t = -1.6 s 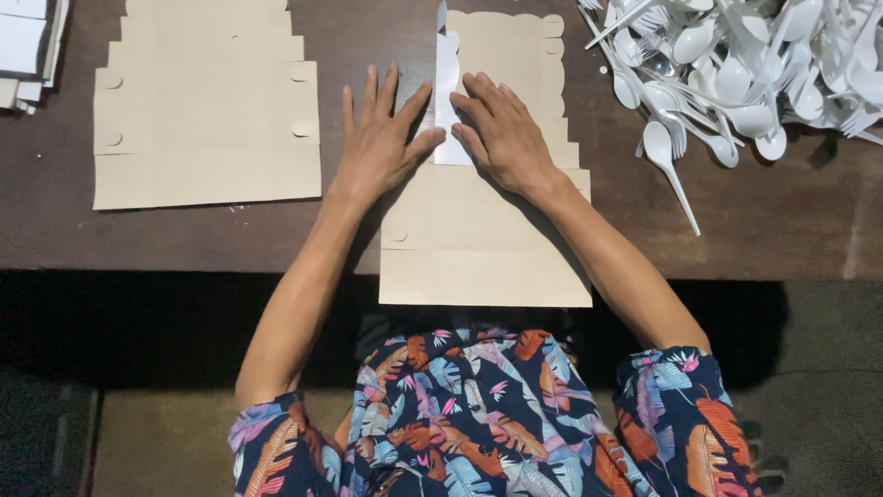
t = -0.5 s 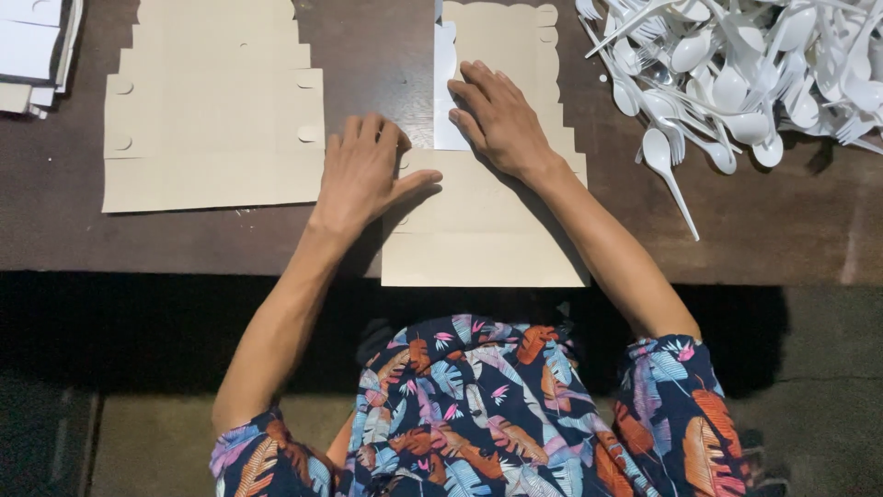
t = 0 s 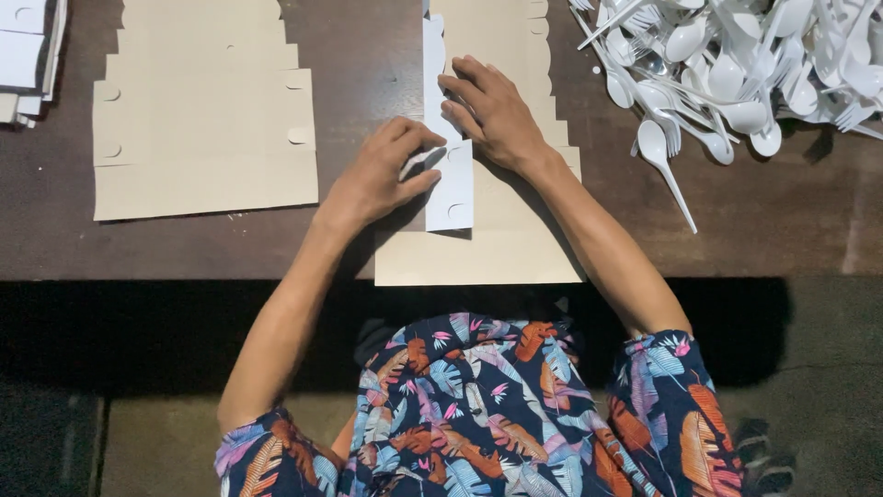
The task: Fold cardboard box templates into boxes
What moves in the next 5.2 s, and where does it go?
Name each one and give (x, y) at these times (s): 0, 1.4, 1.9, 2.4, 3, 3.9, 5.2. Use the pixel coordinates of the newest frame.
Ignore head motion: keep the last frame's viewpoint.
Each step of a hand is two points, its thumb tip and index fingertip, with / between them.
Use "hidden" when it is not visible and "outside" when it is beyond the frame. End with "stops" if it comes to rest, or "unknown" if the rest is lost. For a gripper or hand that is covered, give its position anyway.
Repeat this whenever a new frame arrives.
left hand: (434, 175)/(441, 147) (434, 163)/(410, 101) (426, 191)/(401, 112) (387, 292)/(390, 221) (430, 262)/(442, 219) (438, 251)/(429, 177) (475, 108)/(417, 31)
right hand: (448, 105)/(440, 81) (449, 161)/(436, 116) (451, 162)/(436, 118) (449, 164)/(435, 120) (447, 168)/(437, 144) (450, 223)/(439, 155) (459, 246)/(444, 191)

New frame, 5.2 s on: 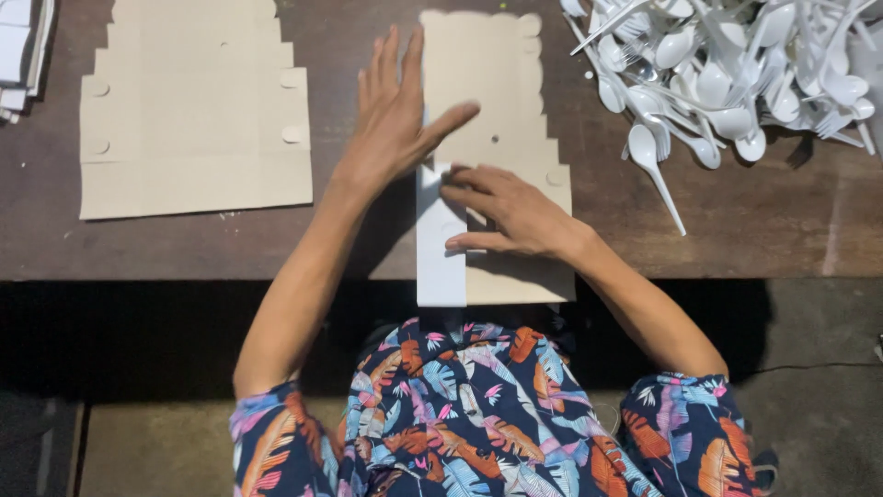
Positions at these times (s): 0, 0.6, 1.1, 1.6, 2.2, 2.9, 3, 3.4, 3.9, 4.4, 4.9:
beige and white cardboard box template: (491, 160) (497, 172) (494, 172) (476, 172) (496, 173) (497, 160) stops
left hand: (473, 109)/(416, 33) (542, 96)/(470, 6) (512, 82)/(482, 1) (509, 90)/(514, 22) (503, 83)/(500, 33) (500, 66)/(498, 20) (499, 66)/(498, 20) (498, 73)/(496, 28) (502, 70)/(499, 24) (507, 92)/(499, 27) (517, 164)/(514, 97)
right hand: (456, 244)/(442, 189) (523, 18)/(534, 43) outside/(524, 5) (519, 38)/(515, 21) (520, 10)/outside (514, 90)/(532, 34) (514, 93)/(534, 27) (510, 8)/outside (513, 77)/(532, 22) (531, 109)/(534, 93) (534, 127)/(548, 115)

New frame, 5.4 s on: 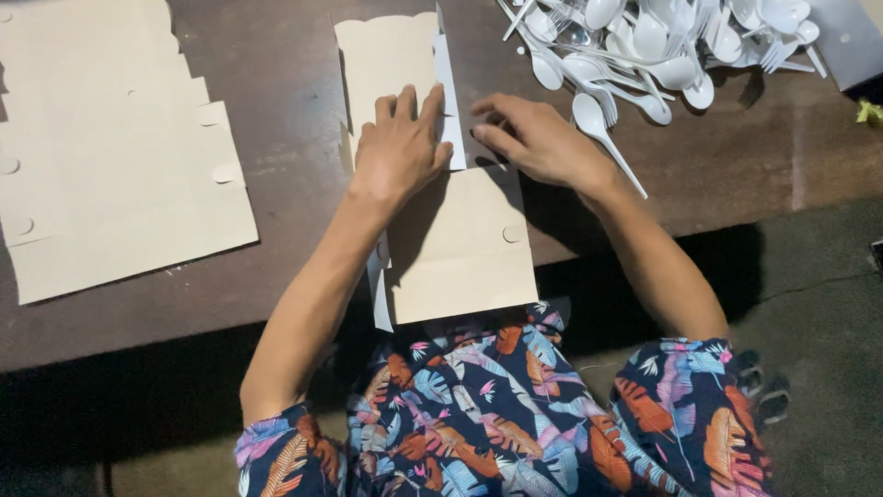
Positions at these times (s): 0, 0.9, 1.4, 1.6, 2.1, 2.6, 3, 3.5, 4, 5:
beige and white cardboard box template: (435, 168) (426, 158) (417, 145) (409, 144) (407, 138) (407, 141) (408, 138) stops
left hand: (451, 140)/(439, 88) (431, 134)/(436, 93) (440, 183)/(426, 139) (437, 176)/(429, 120) (432, 170)/(426, 112) (434, 183)/(426, 112) (437, 184)/(428, 111) (438, 183)/(428, 109) (450, 195)/(429, 105) (454, 220)/(452, 153)
right hand: (479, 136)/(471, 115) (462, 198)/(452, 174) (458, 164)/(453, 147) (450, 101)/(458, 69) (461, 169)/(468, 105) (465, 171)/(472, 97) (444, 102)/(458, 37) (473, 210)/(479, 136) (486, 228)/(504, 208) (471, 175)/(480, 129)

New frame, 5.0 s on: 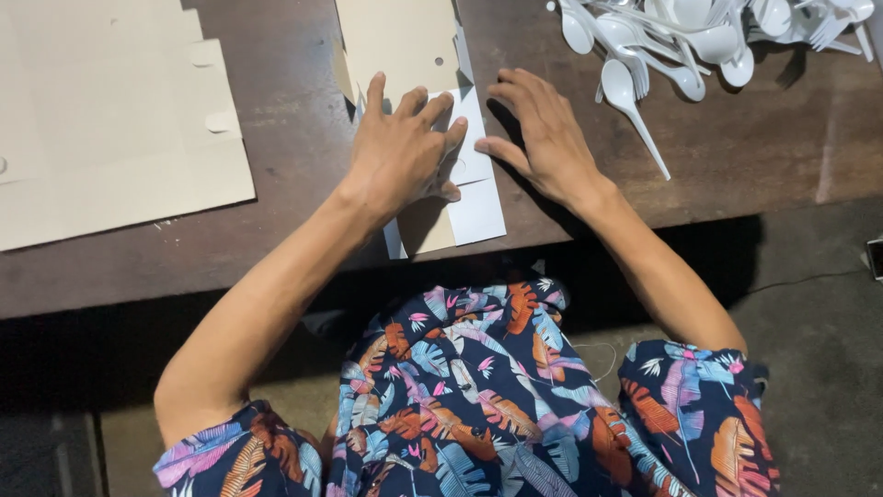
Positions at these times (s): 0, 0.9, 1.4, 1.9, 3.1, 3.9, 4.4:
left hand: (458, 194)/(460, 120) (456, 194)/(462, 119) (460, 199)/(460, 121) (404, 145)/(408, 118) (503, 132)/(487, 124) stops
right hand: (480, 146)/(493, 95) (474, 132)/(490, 61) (499, 237)/(504, 154) (428, 154)/(464, 85) (512, 147)/(523, 100) (515, 134)/(518, 115) (505, 139)/(503, 118)

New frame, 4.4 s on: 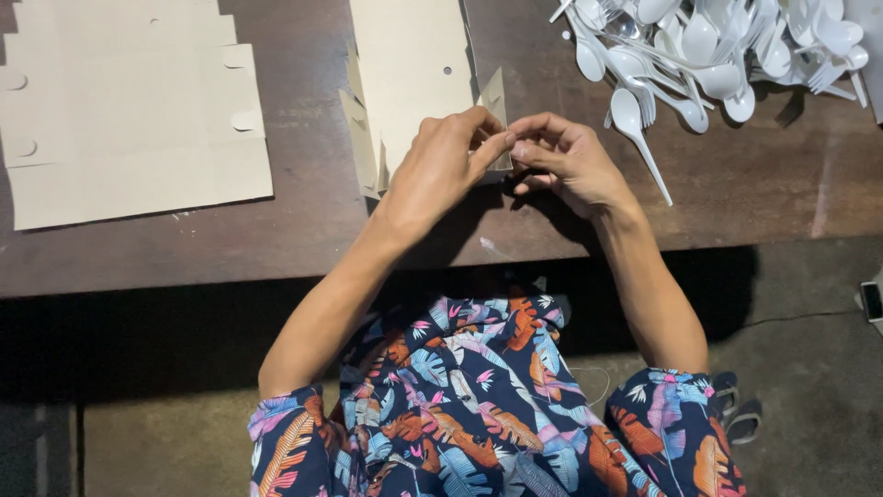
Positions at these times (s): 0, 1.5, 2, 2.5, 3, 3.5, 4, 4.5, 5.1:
beige and white cardboard box template: (425, 97) (384, 100) (380, 93) (384, 84) (402, 75) (406, 71) (398, 66) stops
left hand: (511, 137)/(504, 135) (353, 170)/(348, 177) (326, 168)/(342, 175) (365, 176)/(337, 159) outside/(407, 17) (457, 28)/(441, 46) (467, 86)/(458, 71) (459, 89)/(455, 65) (471, 94)/(468, 58)
right hand: (514, 150)/(512, 131) (354, 166)/(347, 133) (360, 170)/(349, 131) (375, 167)/(361, 118) (475, 53)/(495, 66) (482, 51)/(481, 75) (473, 65)/(470, 79) (485, 74)/(478, 79) (480, 71)/(475, 72)

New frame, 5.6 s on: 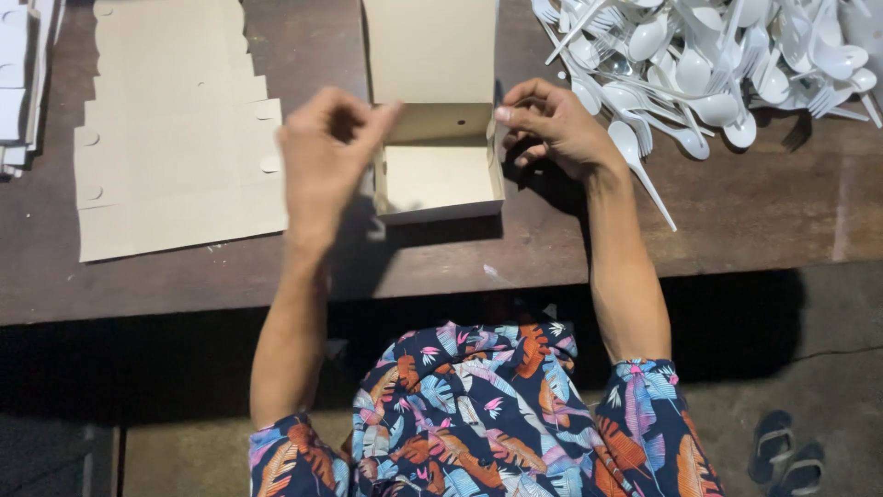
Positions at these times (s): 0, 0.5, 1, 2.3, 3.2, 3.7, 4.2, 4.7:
left hand: (405, 119)/(387, 126) (385, 151)/(373, 165) (361, 168)/(355, 154) (385, 129)/(386, 135) (391, 136)/(393, 144) (396, 123)/(380, 119) (394, 134)/(385, 116) (394, 120)/(368, 85)
right hand: (499, 116)/(508, 109) (396, 131)/(360, 125) (385, 90)/(385, 103) (408, 138)/(401, 124) (393, 127)/(393, 135) (397, 134)/(398, 141) (405, 140)/(410, 145) (514, 6)/outside

